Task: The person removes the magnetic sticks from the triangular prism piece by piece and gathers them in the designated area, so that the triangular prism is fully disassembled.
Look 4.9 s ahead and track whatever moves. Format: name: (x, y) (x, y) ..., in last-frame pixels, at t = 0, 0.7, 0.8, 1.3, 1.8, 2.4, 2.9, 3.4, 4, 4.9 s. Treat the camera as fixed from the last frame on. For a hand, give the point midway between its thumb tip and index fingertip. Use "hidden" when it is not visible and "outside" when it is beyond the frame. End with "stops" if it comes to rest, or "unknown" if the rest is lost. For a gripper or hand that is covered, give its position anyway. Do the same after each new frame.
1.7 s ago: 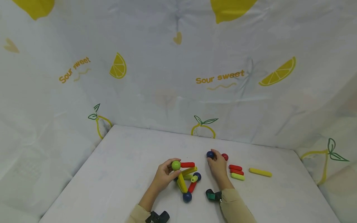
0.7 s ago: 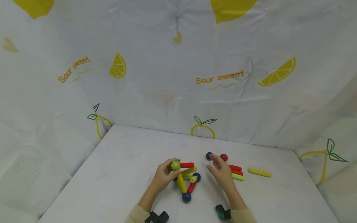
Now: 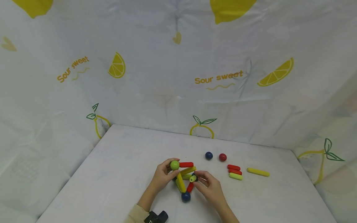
short light green magnetic stick: (193, 178) (192, 179) (192, 179) (201, 173) (204, 173) (206, 173) (209, 171) (225, 176) (236, 180) (235, 180)
right hand: (197, 178) (194, 180) (195, 180) (207, 172) (212, 170) (215, 170) (218, 169) (234, 173) (247, 179) (250, 176)

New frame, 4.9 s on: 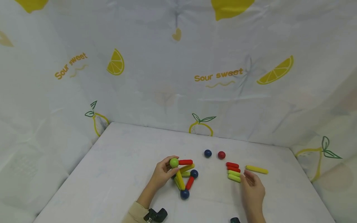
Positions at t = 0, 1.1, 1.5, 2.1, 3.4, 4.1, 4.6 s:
short red magnetic stick: (186, 162) (186, 163) (186, 162) (192, 158) (238, 179) (236, 182) (236, 182)
right hand: (249, 173) (194, 162) (193, 162) (199, 159) (246, 180) (246, 183) (247, 184)

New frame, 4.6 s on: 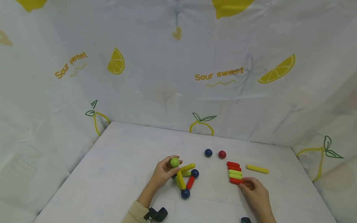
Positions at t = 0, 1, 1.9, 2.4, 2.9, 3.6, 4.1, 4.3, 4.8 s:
long yellow magnetic stick: (187, 168) (187, 168) (187, 168) (198, 164) (226, 167) (260, 171) stops
right hand: (248, 184) (226, 173) (193, 168) (207, 163) (237, 165) (272, 172) (275, 175) (276, 175) (279, 176)

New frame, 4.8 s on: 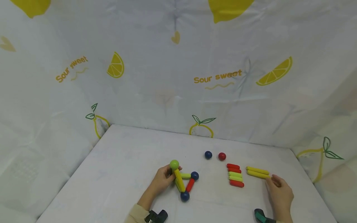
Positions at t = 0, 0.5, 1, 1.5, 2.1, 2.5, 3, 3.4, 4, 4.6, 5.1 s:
left hand: (183, 171) (183, 171) (183, 171) (183, 173) (184, 173) (185, 174) (184, 175) (185, 176) (185, 175) stops
right hand: (279, 178) (280, 174) (245, 166) (210, 170) (198, 176) stops

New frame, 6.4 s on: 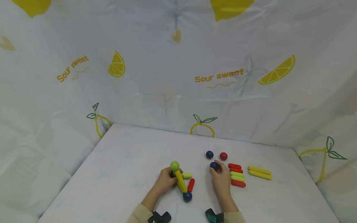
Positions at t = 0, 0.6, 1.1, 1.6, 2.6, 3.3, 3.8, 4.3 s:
light green magnetic ball: (175, 166) (176, 165) (177, 165) (177, 165) (177, 165) (178, 164) (183, 158) (199, 161)
right hand: (217, 165) (221, 161) (222, 161) (217, 162) (180, 164) (181, 164) (186, 159) (203, 161)

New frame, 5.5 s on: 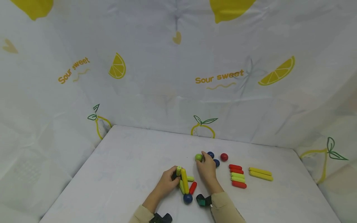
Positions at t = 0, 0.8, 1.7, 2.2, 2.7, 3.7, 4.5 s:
short light green magnetic stick: (178, 171) (179, 171) (179, 169) (179, 165) (197, 166) (238, 188) (240, 189)
right hand: (204, 157) (193, 160) (181, 169) (183, 166) (203, 165) (246, 187) (251, 188)

